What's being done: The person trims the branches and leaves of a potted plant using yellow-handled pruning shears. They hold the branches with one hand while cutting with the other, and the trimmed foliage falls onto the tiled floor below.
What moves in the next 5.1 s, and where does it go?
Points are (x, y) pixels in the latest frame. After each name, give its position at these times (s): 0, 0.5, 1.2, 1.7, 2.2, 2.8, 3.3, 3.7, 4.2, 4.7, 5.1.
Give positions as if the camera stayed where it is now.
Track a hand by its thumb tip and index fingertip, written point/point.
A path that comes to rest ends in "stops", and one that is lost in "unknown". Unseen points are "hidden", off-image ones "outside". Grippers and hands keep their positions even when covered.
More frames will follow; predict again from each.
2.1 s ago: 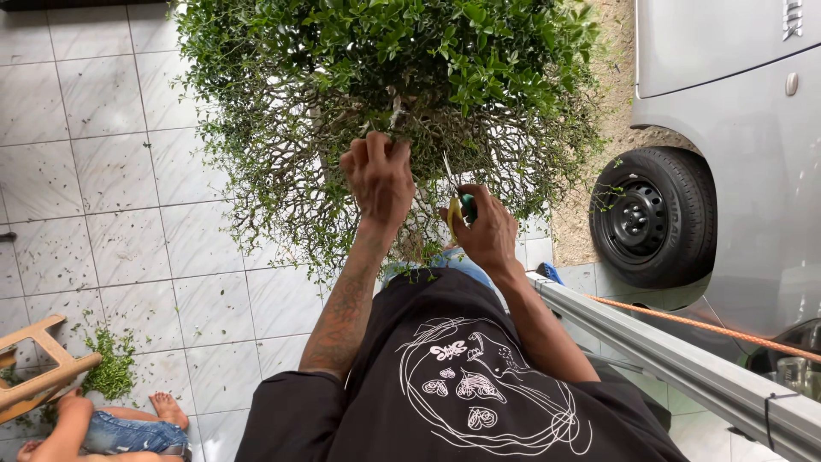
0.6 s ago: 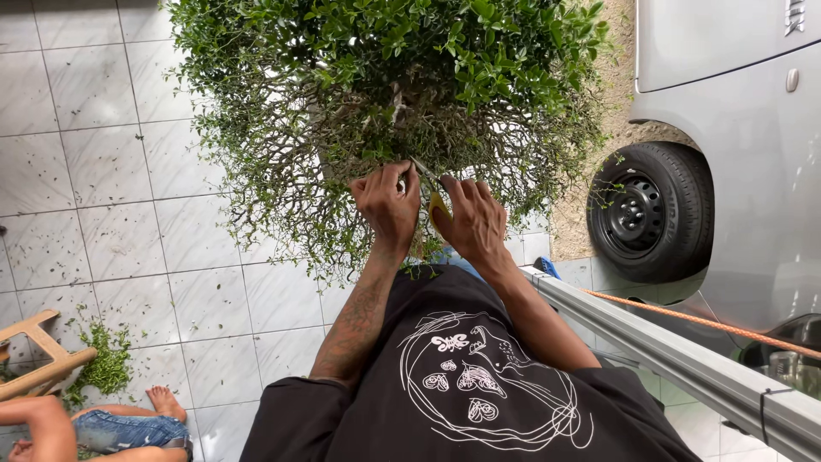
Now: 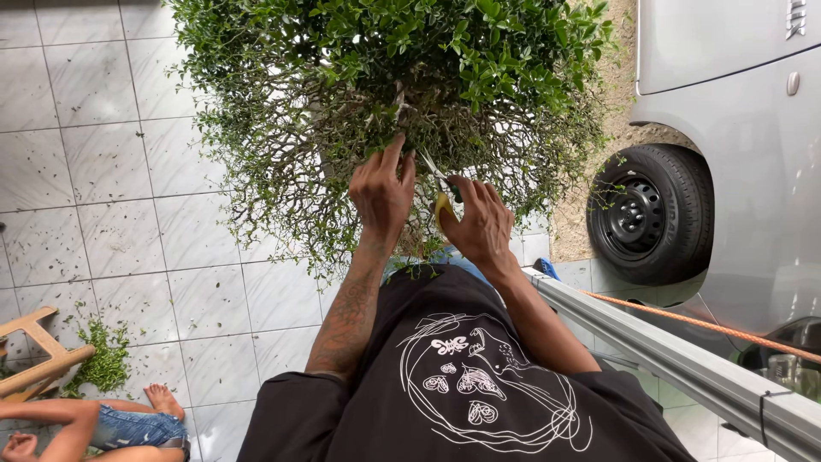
yellow and green handled pruning shears: (444, 189) (438, 193) (442, 207) (449, 209) (449, 210) (451, 209) (454, 209) (456, 210) (456, 213) (441, 205) (433, 196)
left hand: (409, 152)/(403, 140) (402, 156)/(402, 155) (410, 153)/(403, 146) (405, 160)/(405, 155) (402, 152)/(402, 153) (413, 154)/(402, 141) (409, 151)/(408, 140) (406, 150)/(408, 146) (402, 162)/(399, 164) (398, 165)/(406, 164) (399, 165)/(407, 164)
right hand: (443, 204)/(449, 181) (440, 198)/(432, 196) (442, 213)/(437, 210) (451, 215)/(445, 209) (451, 218)/(445, 211) (452, 218)/(447, 210) (455, 219)/(450, 210) (456, 220)/(451, 211) (447, 227)/(457, 207) (431, 213)/(434, 198) (428, 206)/(428, 192)

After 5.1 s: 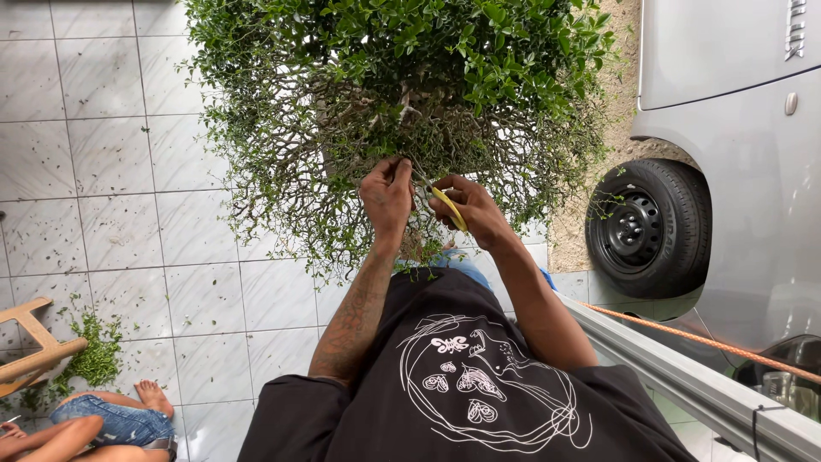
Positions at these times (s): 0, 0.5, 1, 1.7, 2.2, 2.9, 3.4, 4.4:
yellow and green handled pruning shears: (435, 195) (453, 223) (460, 219) (460, 218) (441, 189) (426, 189) stops
left hand: (403, 163)/(411, 163) (405, 166)/(417, 165) (416, 173)/(418, 175) (425, 164)/(430, 171) (400, 148)/(397, 131) (382, 142)/(381, 140) (379, 138)/(377, 137) (374, 137)/(372, 134)
right hand: (430, 205)/(430, 192) (448, 237)/(447, 220) (453, 234)/(452, 215) (455, 233)/(455, 213) (442, 204)/(450, 181) (426, 200)/(438, 179) (425, 193)/(435, 171) (433, 192)/(438, 169)

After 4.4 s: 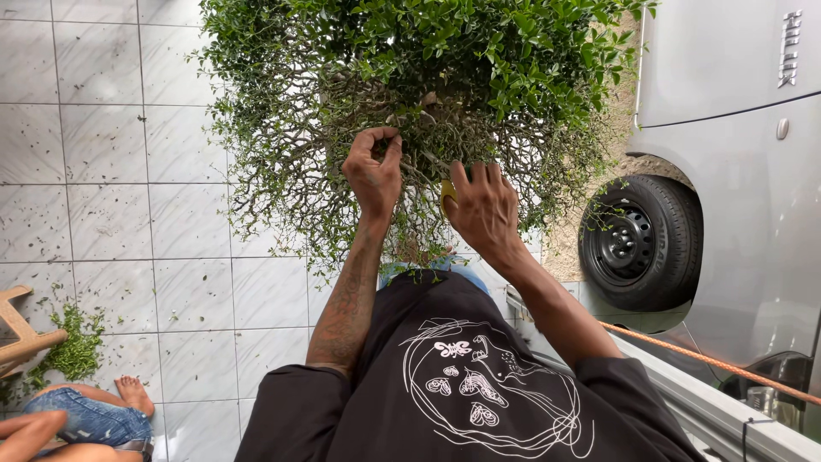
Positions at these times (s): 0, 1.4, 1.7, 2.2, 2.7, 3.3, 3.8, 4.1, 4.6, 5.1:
yellow and green handled pruning shears: (445, 186) (452, 192) (448, 202) (454, 206) (447, 184) (435, 169) (433, 166) (434, 167) (453, 187) (456, 193)
left hand: (394, 137)/(393, 134) (416, 146)/(404, 140) (419, 150)/(416, 145) (420, 156)/(415, 164) (414, 139)/(408, 136) (414, 142)/(411, 145) (413, 140)/(412, 145) (413, 141)/(410, 145) (409, 121)/(405, 114) (407, 127)/(405, 129)
right hand: (449, 194)/(456, 172) (449, 205)/(455, 183) (440, 217)/(449, 200) (444, 221)/(455, 203) (447, 190)/(457, 170) (436, 179)/(447, 159) (434, 175)/(443, 157) (435, 176)/(443, 160) (452, 207)/(460, 186) (457, 210)/(461, 188)

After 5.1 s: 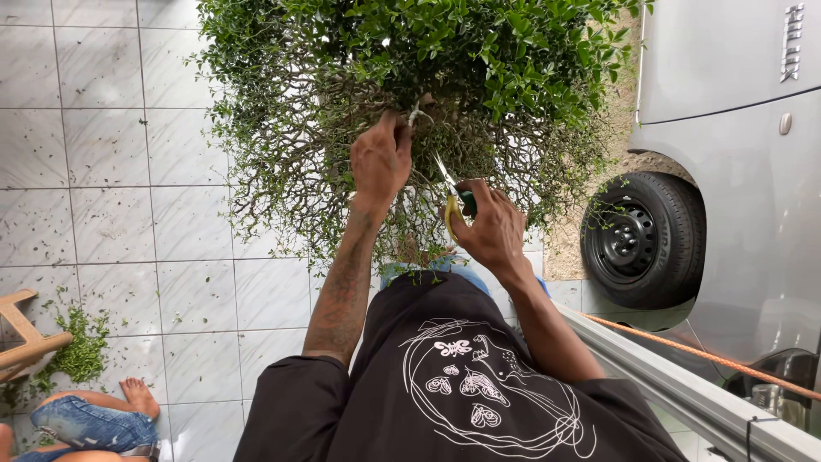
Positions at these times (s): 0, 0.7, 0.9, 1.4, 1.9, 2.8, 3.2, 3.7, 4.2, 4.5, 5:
yellow and green handled pruning shears: (454, 194) (438, 183) (434, 181) (430, 177) (447, 202) (445, 195) (434, 194) (428, 189) (438, 200) (432, 184) (429, 183)
left hand: (404, 128)/(402, 130) (398, 142)/(396, 139) (394, 141)/(394, 140) (401, 144)/(400, 147) (373, 132)/(374, 138) (400, 154)/(396, 145) (393, 149)/(392, 147) stops
right hand: (455, 211)/(459, 188) (439, 192)/(447, 171) (436, 191)/(444, 169) (431, 185)/(440, 162) (446, 218)/(449, 194) (444, 209)/(451, 185) (438, 194)/(428, 194) (434, 186)/(425, 189) (457, 194)/(428, 200) (452, 172)/(415, 185) (449, 174)/(415, 181)

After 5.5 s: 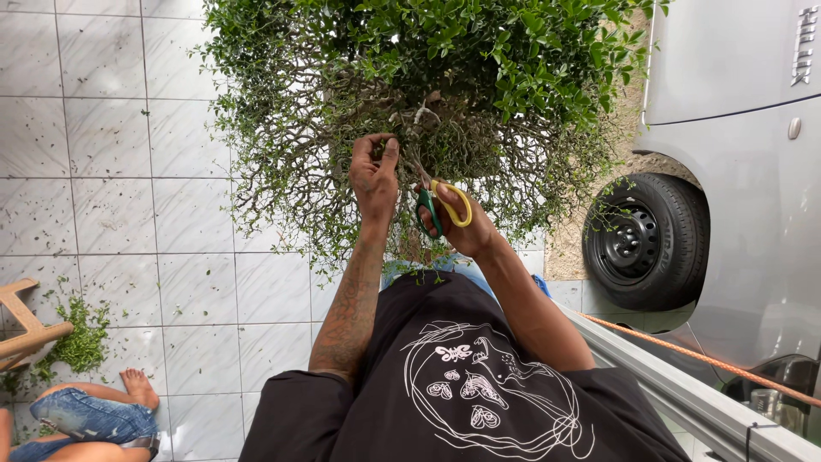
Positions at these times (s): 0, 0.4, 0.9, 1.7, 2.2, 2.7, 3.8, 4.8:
yellow and green handled pruning shears: (431, 189) (430, 182) (436, 196) (439, 217) (435, 191) (427, 183) (442, 206) (415, 184)
left hand: (389, 138)/(393, 139) (396, 144)/(394, 142) (383, 145)/(386, 142) (370, 153)/(357, 141) (392, 149)/(392, 147) (395, 151)/(394, 151) (403, 152)/(397, 148) (395, 150)/(391, 151)
right hand: (441, 187)/(423, 187) (438, 182)/(425, 181) (449, 197)/(429, 196) (439, 225)/(430, 214) (441, 190)/(428, 193) (429, 182)/(422, 189) (436, 213)/(437, 203) (413, 193)/(424, 172)

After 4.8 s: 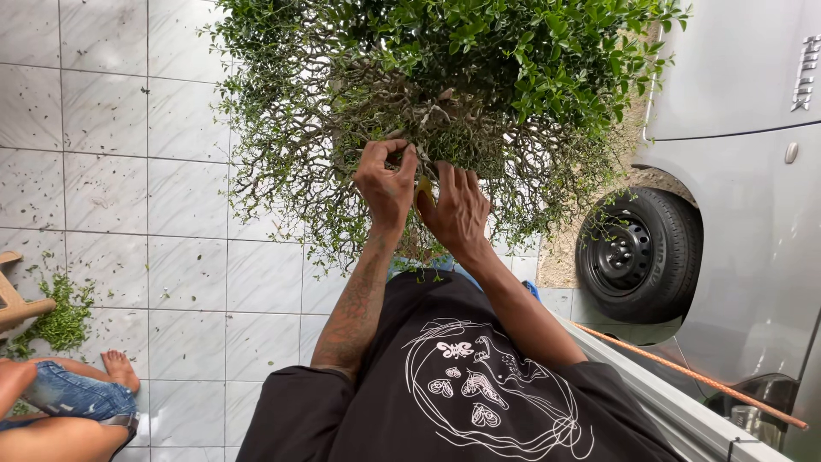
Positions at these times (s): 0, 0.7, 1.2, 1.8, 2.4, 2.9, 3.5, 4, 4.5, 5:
yellow and green handled pruning shears: (425, 181) (437, 190) (433, 178) (451, 185) (445, 209) (451, 211) (453, 219) (455, 219) (459, 227) (455, 230)
left hand: (408, 145)/(404, 146) (404, 139)/(408, 127) (402, 128)/(402, 131) (378, 126)/(382, 131) (398, 137)/(402, 131) (412, 146)/(411, 150) (428, 146)/(426, 143) (428, 145)/(431, 148) (385, 160)/(386, 170) (398, 130)/(398, 124)
right hand: (422, 190)/(435, 169) (434, 204)/(448, 185) (433, 187)/(445, 170) (452, 194)/(459, 177) (444, 230)/(451, 201) (448, 231)/(458, 204) (451, 238)/(459, 212) (450, 239)/(459, 214) (459, 242)/(464, 218) (453, 247)/(459, 224)

